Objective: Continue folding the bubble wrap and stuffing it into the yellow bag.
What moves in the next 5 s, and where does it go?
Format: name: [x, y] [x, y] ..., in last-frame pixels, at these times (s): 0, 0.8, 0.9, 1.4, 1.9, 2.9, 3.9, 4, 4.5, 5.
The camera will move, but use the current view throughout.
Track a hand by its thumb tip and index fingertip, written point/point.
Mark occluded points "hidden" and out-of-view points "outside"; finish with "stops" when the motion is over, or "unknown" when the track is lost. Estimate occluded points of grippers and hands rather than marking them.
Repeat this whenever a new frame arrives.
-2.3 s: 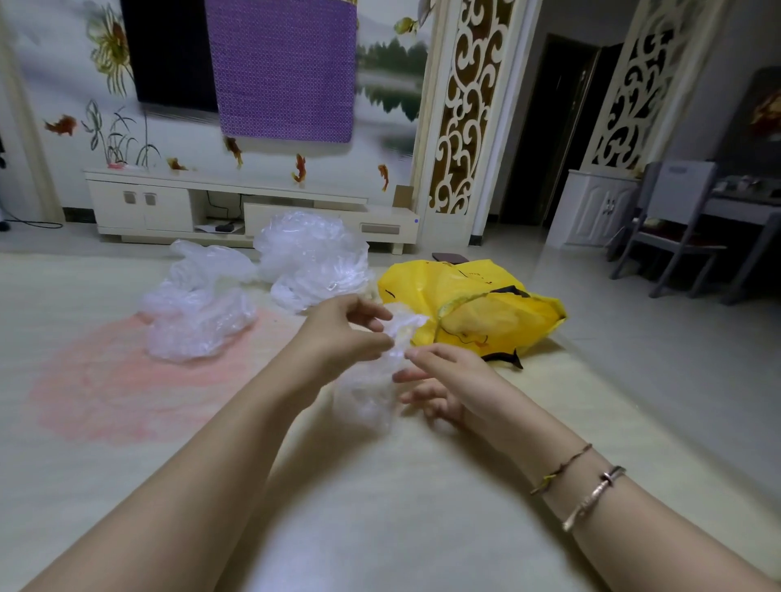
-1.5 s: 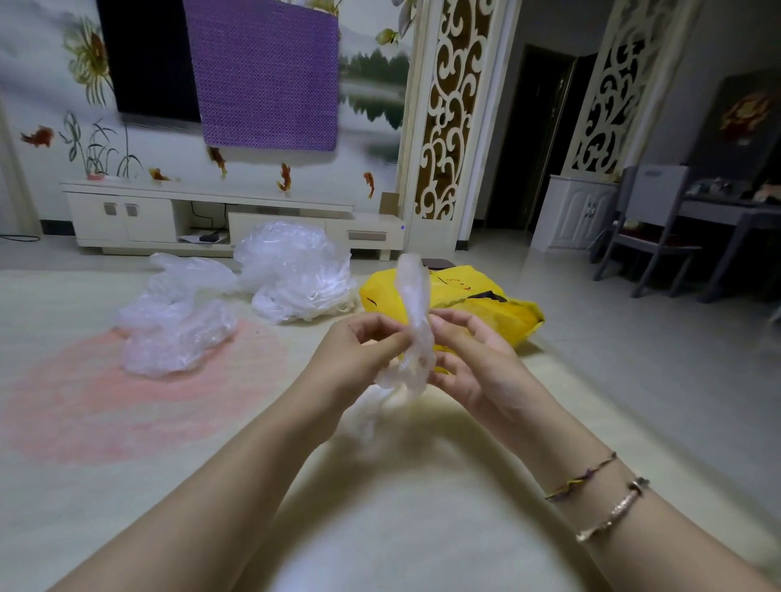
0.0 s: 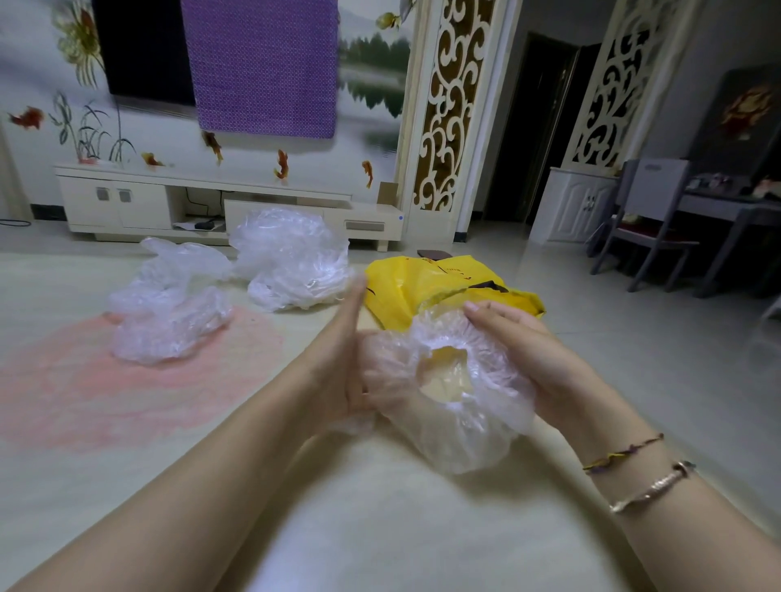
clear elastic plastic cover: [449, 388] [420, 392] [422, 397] [428, 405] [449, 412] [437, 389] [440, 400] [443, 412] [421, 391] [436, 397]
left hand: [383, 283]/[428, 350] [362, 367]/[345, 354] [369, 358]/[346, 336] [429, 433]/[419, 365] [439, 425]/[426, 386] [421, 349]/[394, 370] [442, 324]/[436, 338] [464, 375]/[460, 359] [410, 368]/[390, 341] [424, 393]/[431, 390]
right hand: [460, 306]/[454, 319] [462, 353]/[473, 360] [461, 355]/[470, 354] [444, 412]/[432, 363] [464, 458]/[447, 394] [483, 365]/[501, 383] [483, 350]/[505, 356] [482, 355]/[501, 359] [434, 419]/[423, 382] [453, 429]/[445, 434]

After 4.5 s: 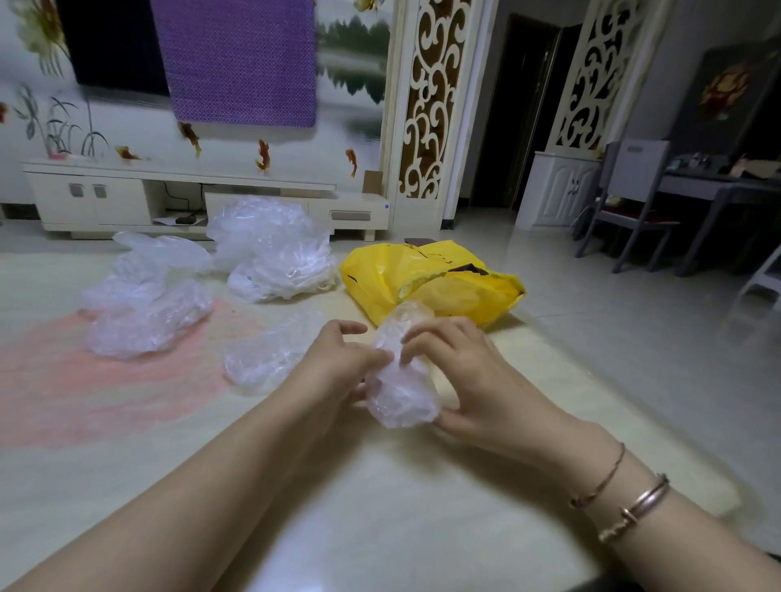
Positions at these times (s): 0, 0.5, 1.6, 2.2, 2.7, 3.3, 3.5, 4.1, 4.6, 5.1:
clear elastic plastic cover: [402, 372] [416, 378] [413, 367] [409, 380] [440, 326] hidden hidden hidden hidden hidden
clear elastic plastic cover: [271, 352] [271, 352] [271, 352] [271, 352] [271, 352] [271, 352] [243, 359] [378, 352] [431, 368] [425, 322]
left hand: [390, 351]/[371, 326] [404, 375]/[412, 372] [420, 371]/[399, 336] [392, 368]/[389, 364] [409, 339]/[414, 328] [373, 324]/[392, 323] [336, 341]/[328, 323] [397, 316]/[394, 318] [425, 333]/[421, 327] [365, 302]/[378, 297]
right hand: [414, 399]/[402, 363] [432, 407]/[425, 413] [426, 391]/[419, 387] [413, 370]/[423, 359] [459, 324]/[441, 322] [398, 317]/[396, 325] [429, 341]/[410, 335] [436, 340]/[428, 334] [424, 329]/[425, 341] [478, 288]/[479, 305]

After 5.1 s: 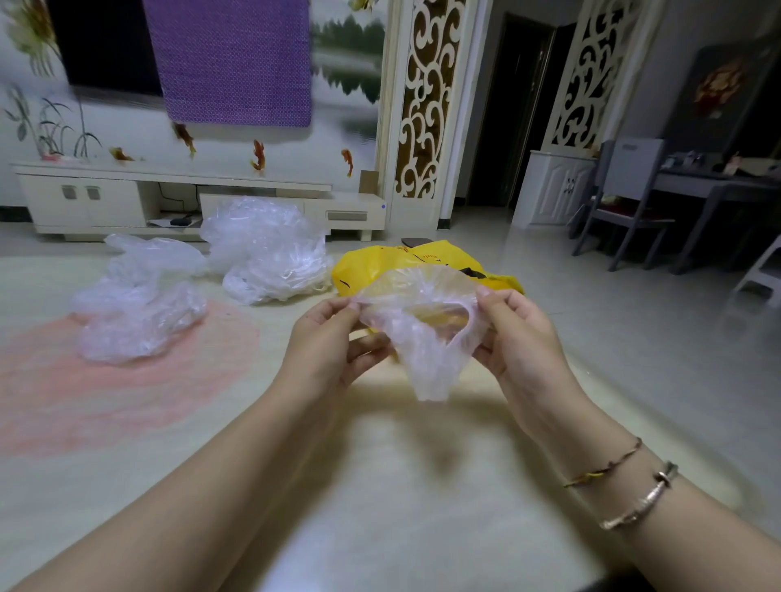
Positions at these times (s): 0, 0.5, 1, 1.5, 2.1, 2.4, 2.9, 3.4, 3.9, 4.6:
clear elastic plastic cover: [423, 325] [440, 359] [397, 339] [405, 339] [424, 395] [429, 398] [440, 406] [422, 382] [412, 374] [403, 386]
left hand: [362, 304]/[375, 298] [344, 268]/[368, 290] [360, 277]/[370, 294] [320, 286]/[328, 312] [366, 350]/[345, 314] [426, 395]/[405, 386] [431, 444]/[423, 372] [396, 408]/[398, 374] [363, 336]/[363, 369] [336, 348]/[335, 336]
right hand: [477, 289]/[477, 306] [451, 298]/[460, 305] [439, 324]/[419, 343] [454, 308]/[459, 327] [458, 350]/[478, 352] [443, 375]/[427, 342] [448, 441]/[437, 366] [466, 370]/[468, 383] [453, 360]/[470, 395] [452, 373]/[470, 381]

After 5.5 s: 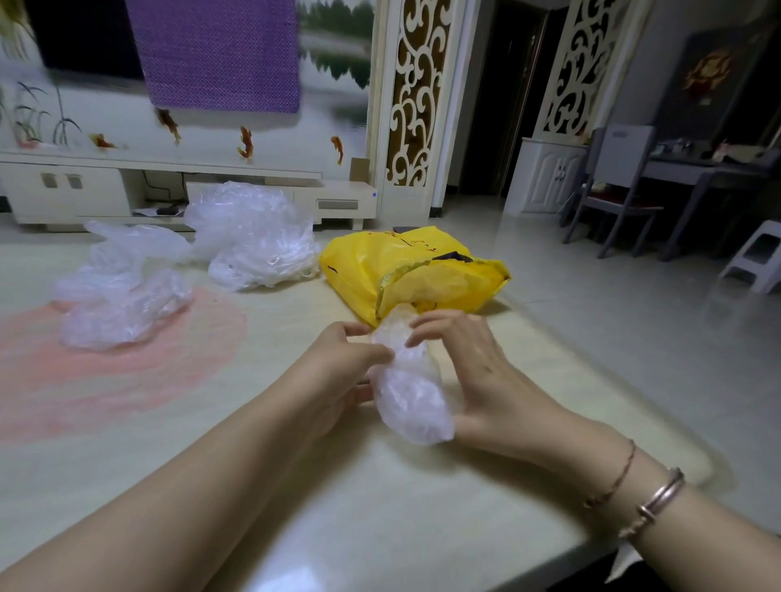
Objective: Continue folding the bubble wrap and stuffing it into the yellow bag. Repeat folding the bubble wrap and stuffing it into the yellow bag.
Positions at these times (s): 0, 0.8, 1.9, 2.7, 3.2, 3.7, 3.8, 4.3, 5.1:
clear elastic plastic cover: [408, 381] [409, 365] [406, 366] [396, 371] [400, 302] hidden hidden hidden hidden
clear elastic plastic cover: [126, 311] [126, 311] [126, 311] [126, 311] [126, 311] [126, 311] [126, 311] [126, 311] [218, 281]
yellow bag with black handles: [411, 272] [411, 272] [411, 272] [411, 272] [411, 272] [400, 269] stops
left hand: [393, 355]/[377, 329] [405, 324]/[389, 352] [410, 392]/[401, 353] [363, 350]/[373, 349] [383, 312]/[383, 287] [357, 311]/[377, 302] [359, 312]/[378, 303] [252, 284]/[271, 276] [222, 264]/[222, 246]
right hand: [414, 410]/[407, 346] [420, 363]/[422, 368] [417, 379]/[414, 362] [414, 360]/[404, 361] [416, 305]/[398, 282] [387, 317]/[387, 328] [394, 323]/[385, 315] [367, 287]/[333, 294] [289, 293]/[265, 292]

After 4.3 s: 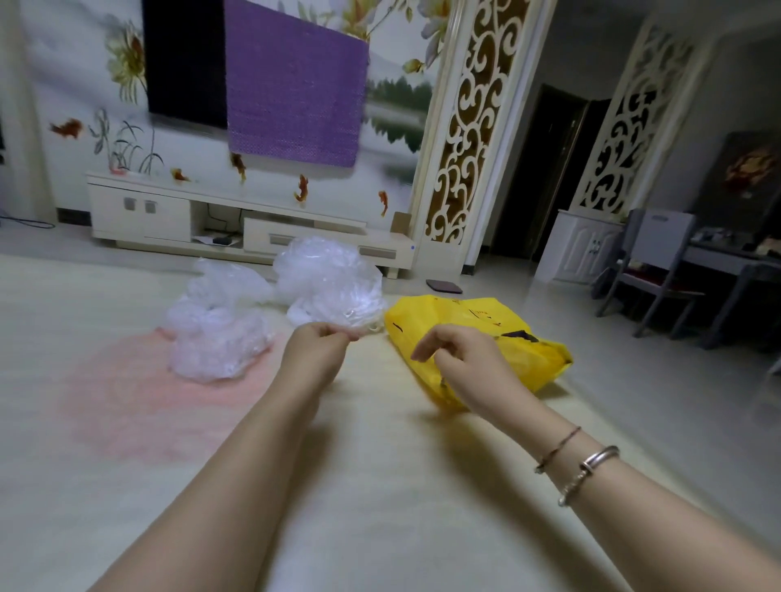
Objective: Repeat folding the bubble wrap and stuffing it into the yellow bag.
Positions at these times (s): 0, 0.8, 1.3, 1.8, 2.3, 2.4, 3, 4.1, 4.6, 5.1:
clear elastic plastic cover: [220, 345] [318, 334] [472, 380] [507, 389] [463, 402] [460, 399] [467, 449] [482, 469] [479, 468] [471, 426]
left hand: [339, 337]/[359, 333] [322, 318]/[324, 303] [452, 370]/[455, 369] [477, 382]/[444, 370] [436, 355]/[443, 356] [431, 354]/[442, 354] [431, 390]/[418, 361] [468, 452]/[468, 427] [459, 511]/[465, 433] [430, 397]/[429, 423]
right hand: [446, 355]/[414, 358] [373, 351]/[352, 347] [487, 368]/[487, 385] [537, 345]/[538, 361] [495, 364]/[480, 395] [498, 380]/[481, 397] [505, 400]/[511, 396] [503, 497]/[488, 445] [524, 487]/[500, 446] [511, 415]/[529, 452]

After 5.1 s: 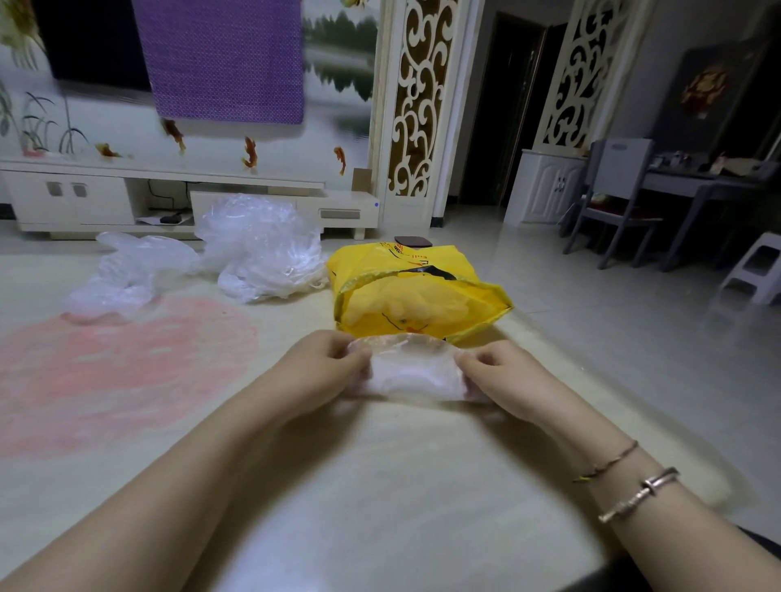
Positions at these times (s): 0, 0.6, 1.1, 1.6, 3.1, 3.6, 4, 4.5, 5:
clear elastic plastic cover: [411, 370] [402, 382] [415, 380] [388, 371] [400, 369] [396, 363] [405, 371] [385, 380] [402, 338]
left hand: [369, 346]/[369, 373] [336, 347]/[337, 330] [447, 354]/[433, 340] [390, 359]/[401, 353] [383, 383]/[375, 353] [418, 380]/[391, 343] [394, 374]/[392, 372] [360, 384]/[376, 377] [364, 329]/[366, 320]
right hand: [456, 354]/[473, 387] [453, 368]/[467, 375] [461, 340]/[471, 339] [411, 407]/[403, 344] [414, 374]/[418, 357] [412, 394]/[401, 387] [416, 371]/[419, 363] [392, 367]/[388, 352] [424, 338]/[405, 335]

